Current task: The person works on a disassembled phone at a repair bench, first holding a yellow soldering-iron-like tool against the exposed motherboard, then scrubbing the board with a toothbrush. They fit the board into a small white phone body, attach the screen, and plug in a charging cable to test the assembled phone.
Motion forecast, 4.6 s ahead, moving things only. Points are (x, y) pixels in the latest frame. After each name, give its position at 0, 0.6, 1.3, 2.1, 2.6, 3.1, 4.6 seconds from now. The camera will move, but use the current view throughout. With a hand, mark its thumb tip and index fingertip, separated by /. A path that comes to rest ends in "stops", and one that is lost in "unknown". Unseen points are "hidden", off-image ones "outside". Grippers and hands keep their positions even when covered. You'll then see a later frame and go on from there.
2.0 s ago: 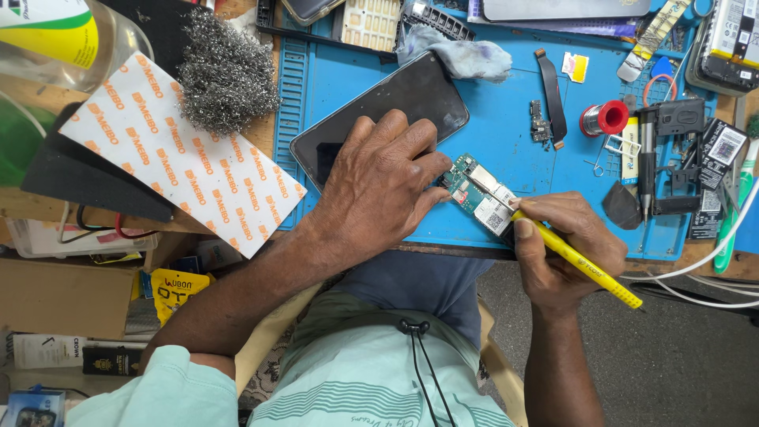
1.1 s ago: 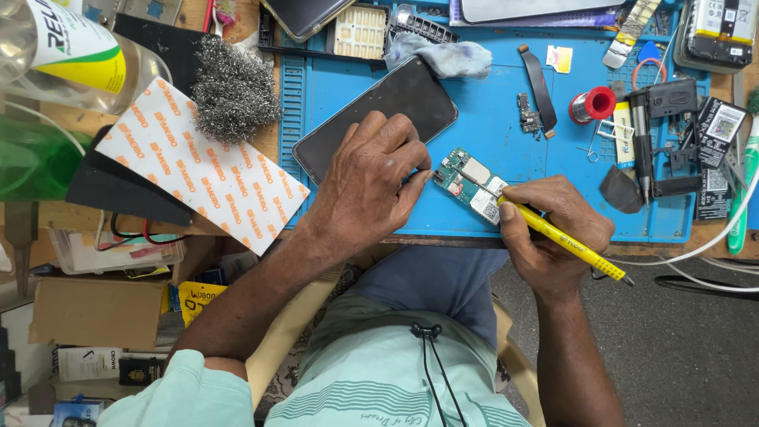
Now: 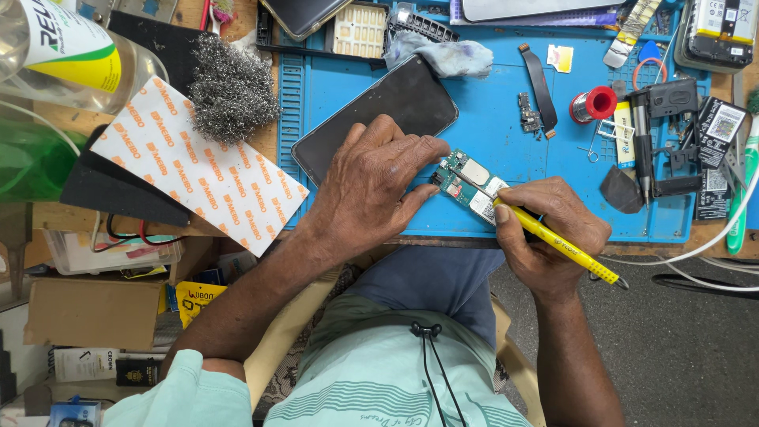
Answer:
yellow soldering iron: (553, 240) (553, 238) (527, 220) outside outside hidden hidden
light blue cleaning cloth: (441, 55) (441, 55) (441, 55) (441, 55) (441, 55) (441, 55) (356, 41)
left hand: (438, 193)/(444, 150) (438, 194)/(447, 152) (432, 179)/(424, 175) (400, 176)/(401, 169) (459, 158)/(462, 147) (430, 203)/(424, 200) (432, 201)/(423, 198)
right hand: (498, 201)/(506, 193) (501, 199)/(509, 192) (471, 223)/(506, 177) outside outside unknown

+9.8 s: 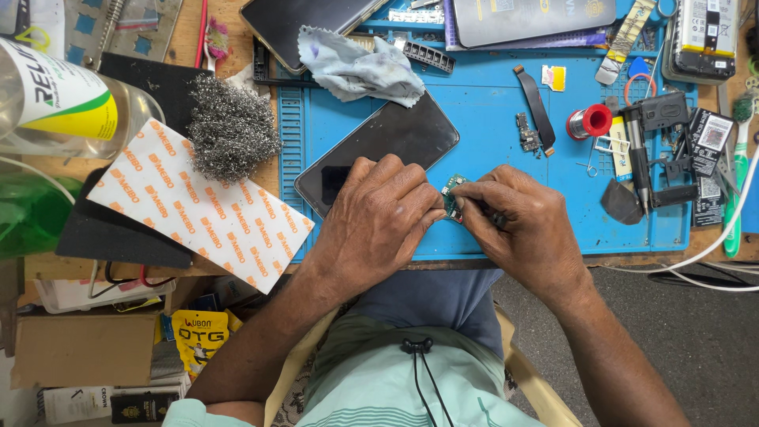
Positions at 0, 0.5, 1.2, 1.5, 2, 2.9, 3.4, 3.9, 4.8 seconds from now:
green phone circuit board: (460, 202) (460, 202) (460, 202) (460, 202) (460, 202) (460, 202) (460, 202) (503, 223) (526, 238)
small scalpel blade: hidden (470, 192) (469, 186) hidden hidden hidden (517, 175) (552, 205) (552, 205)
black and red wire spool: hidden hidden hidden hidden hidden hidden hidden (393, 201) (259, 162)
left hand: (441, 215)/(430, 206) (441, 214)/(431, 207) (444, 212)/(432, 207) (443, 213)/(432, 205) (444, 211)/(430, 206) (447, 225)/(434, 217) (439, 190)/(432, 183) (431, 215)/(429, 155) (305, 194)/(306, 152)
right hand: (462, 205)/(459, 191) (483, 202)/(480, 182) (476, 196)/(478, 177) (469, 197)/(469, 178) (466, 197)/(464, 178) (463, 203)/(458, 180) (523, 186)/(523, 167) (513, 260)/(534, 215) outside

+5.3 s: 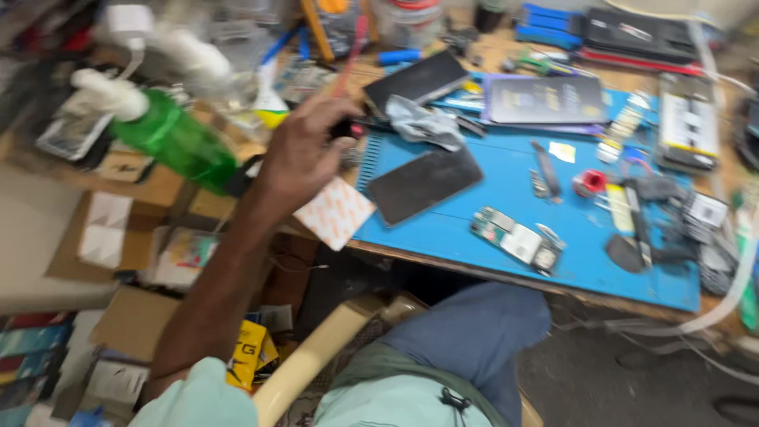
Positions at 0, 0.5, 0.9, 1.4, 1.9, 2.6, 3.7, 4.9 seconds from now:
green phone circuit board: (517, 241) (517, 241) (517, 241) (507, 240) (505, 235) (507, 234) (516, 237) (537, 185)
green and white toothbrush: (747, 285) (676, 277) (619, 270) (550, 262) (543, 260) (543, 247) (690, 223) (690, 223)
black and red wire spool: (346, 128) (370, 140) (369, 149) stops
left hand: (345, 142)/(352, 115) (379, 156)/(381, 128) (443, 240)/(460, 193) (467, 233)/(484, 169) (465, 230)/(484, 157) (469, 226)/(484, 157) (485, 237)/(508, 168) (514, 213)/(524, 206)

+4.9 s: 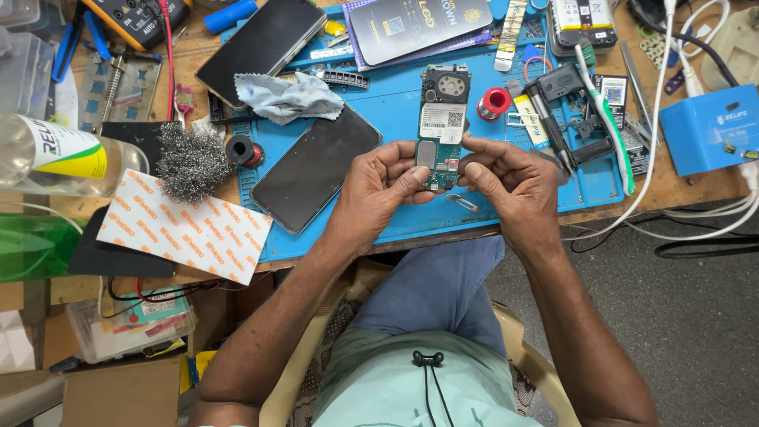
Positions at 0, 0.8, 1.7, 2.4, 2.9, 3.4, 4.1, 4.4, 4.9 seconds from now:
green phone circuit board: (442, 126) (421, 135) (399, 181) (399, 181) (399, 181) (399, 181) (399, 181) (407, 182) (436, 211)
green and white toothbrush: (606, 117) (610, 115) hidden outside outside outside (509, 251) (493, 255) (535, 254)
left hand: (426, 170)/(436, 155) (415, 180)/(417, 150) (353, 212)/(327, 163) outside outside outside (372, 202)/(440, 180) (383, 188)/(424, 183) (411, 223)/(425, 183)
right hand: (470, 170)/(469, 141) (614, 126)/(635, 100) (506, 87)/(513, 59) outside outside outside (506, 274)/(506, 244) (492, 281)/(493, 251) (531, 277)/(539, 246)

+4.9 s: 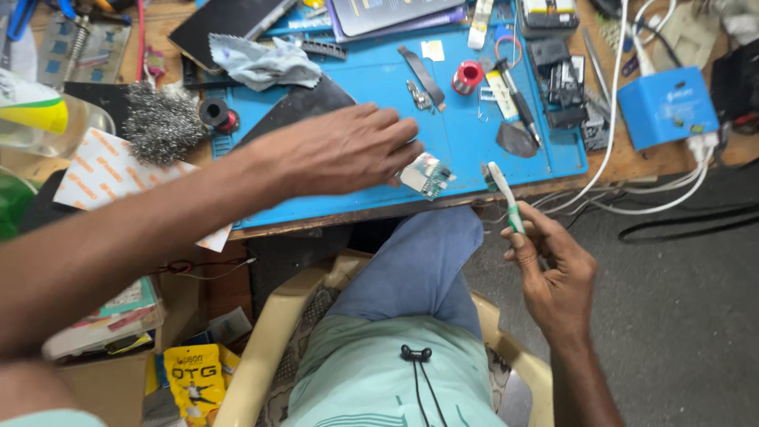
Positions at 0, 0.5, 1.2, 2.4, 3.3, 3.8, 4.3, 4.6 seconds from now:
green phone circuit board: (417, 172) (388, 194) (389, 193) (390, 193) (393, 192) (398, 198) (394, 178) (393, 178)
green and white toothbrush: (514, 216) (478, 209) (458, 216) (457, 207) (497, 221) (540, 224) (549, 89) (529, 75)
left hand: (393, 185)/(406, 145) (370, 218)/(378, 176) (372, 210)/(379, 172) (371, 207)/(380, 174) (378, 213)/(376, 178) (396, 227)/(394, 179) (395, 206)/(384, 166) (392, 205)/(372, 175)
right hand: (510, 235)/(517, 204) (488, 225)/(485, 198) (467, 229)/(456, 207) (473, 226)/(465, 202) (505, 238)/(503, 214) (541, 244)/(545, 222) (547, 112)/(555, 91) (519, 134)/(526, 114)

